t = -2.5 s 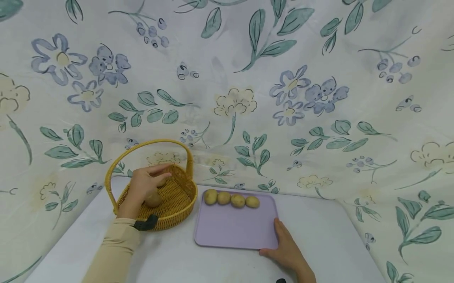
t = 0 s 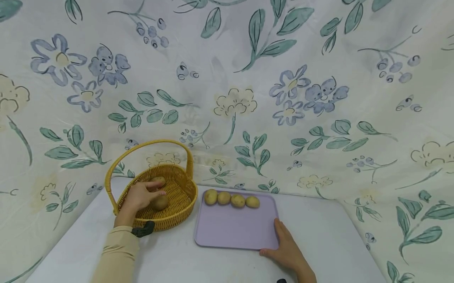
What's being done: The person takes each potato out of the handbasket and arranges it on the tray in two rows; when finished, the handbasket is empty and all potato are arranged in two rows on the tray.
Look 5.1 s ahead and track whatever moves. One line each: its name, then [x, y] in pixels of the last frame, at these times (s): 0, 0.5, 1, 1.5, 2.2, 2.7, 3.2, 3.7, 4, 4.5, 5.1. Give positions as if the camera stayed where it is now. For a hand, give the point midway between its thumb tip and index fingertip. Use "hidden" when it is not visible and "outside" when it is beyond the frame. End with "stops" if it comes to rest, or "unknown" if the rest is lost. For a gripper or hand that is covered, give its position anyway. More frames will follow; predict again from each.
brownish yellow potato: [160, 202] [161, 202] [161, 202] [161, 202] [162, 201] [163, 197] [163, 193] [167, 190] [176, 193] [188, 195] [202, 200]
left hand: [160, 187] [162, 194] [162, 196] [162, 198] [164, 198] [164, 194] [165, 190] [168, 188] [175, 189] [188, 194] [203, 199]

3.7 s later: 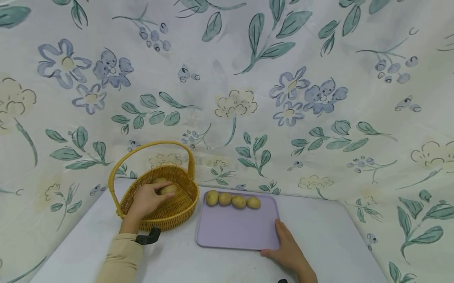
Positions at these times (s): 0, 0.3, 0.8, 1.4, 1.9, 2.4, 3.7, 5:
brownish yellow potato: [169, 190] [177, 193] [189, 196] [204, 200] [211, 204] [213, 206] [211, 210] [209, 210]
left hand: [169, 188] [177, 190] [190, 194] [204, 199] [211, 203] [213, 205] [211, 209] [217, 212]

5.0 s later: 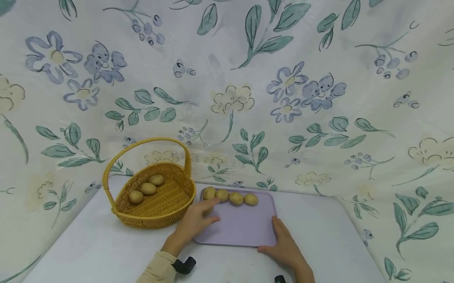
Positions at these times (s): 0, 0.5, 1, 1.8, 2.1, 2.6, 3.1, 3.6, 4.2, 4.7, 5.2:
oval yellow potato: [156, 180] [156, 180] [156, 180] [156, 180] [156, 180] [157, 181] [161, 182] [166, 184] stops
left hand: [214, 209] [186, 184] [162, 162] [160, 163] [158, 168] [156, 172] [158, 178] [163, 178] stops

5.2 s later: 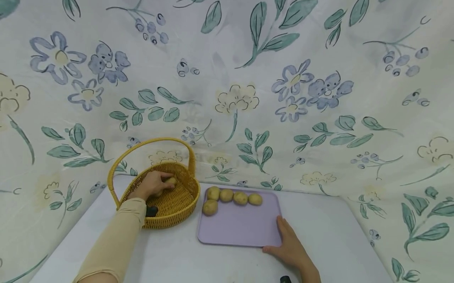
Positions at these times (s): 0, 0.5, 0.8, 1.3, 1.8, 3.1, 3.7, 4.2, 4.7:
oval yellow potato: [170, 182] [170, 182] [171, 180] [172, 177] [172, 173] [184, 176] [193, 184] [203, 190] [214, 197]
left hand: [169, 181] [170, 180] [171, 178] [171, 175] [171, 171] [183, 175] [192, 184] [202, 191] [215, 198]

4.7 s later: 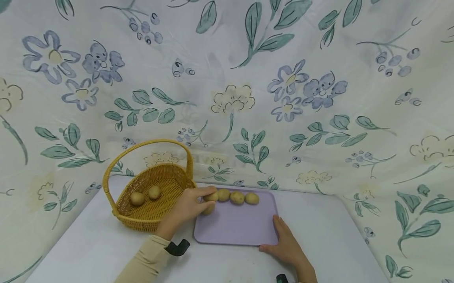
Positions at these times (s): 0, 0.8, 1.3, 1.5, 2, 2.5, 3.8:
oval yellow potato: [211, 197] [225, 204] [224, 208] stops
left hand: [211, 197] [226, 206] [224, 208] [224, 209] [223, 209] [223, 210] [212, 186]

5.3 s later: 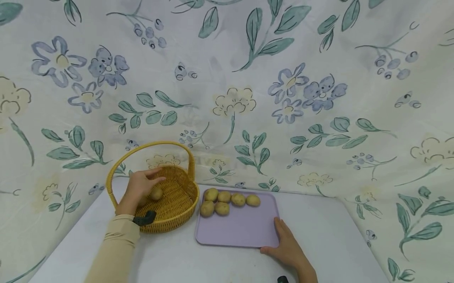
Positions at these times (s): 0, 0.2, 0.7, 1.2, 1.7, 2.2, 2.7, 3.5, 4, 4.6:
small yellow potato: [156, 193] [156, 193] [157, 194] [158, 193] [158, 193] [158, 193] [160, 191] [162, 186] [163, 180] [167, 177]
left hand: [159, 173] [160, 178] [159, 185] [159, 190] [159, 192] [158, 191] [160, 190] [161, 183] [163, 176] [167, 174]

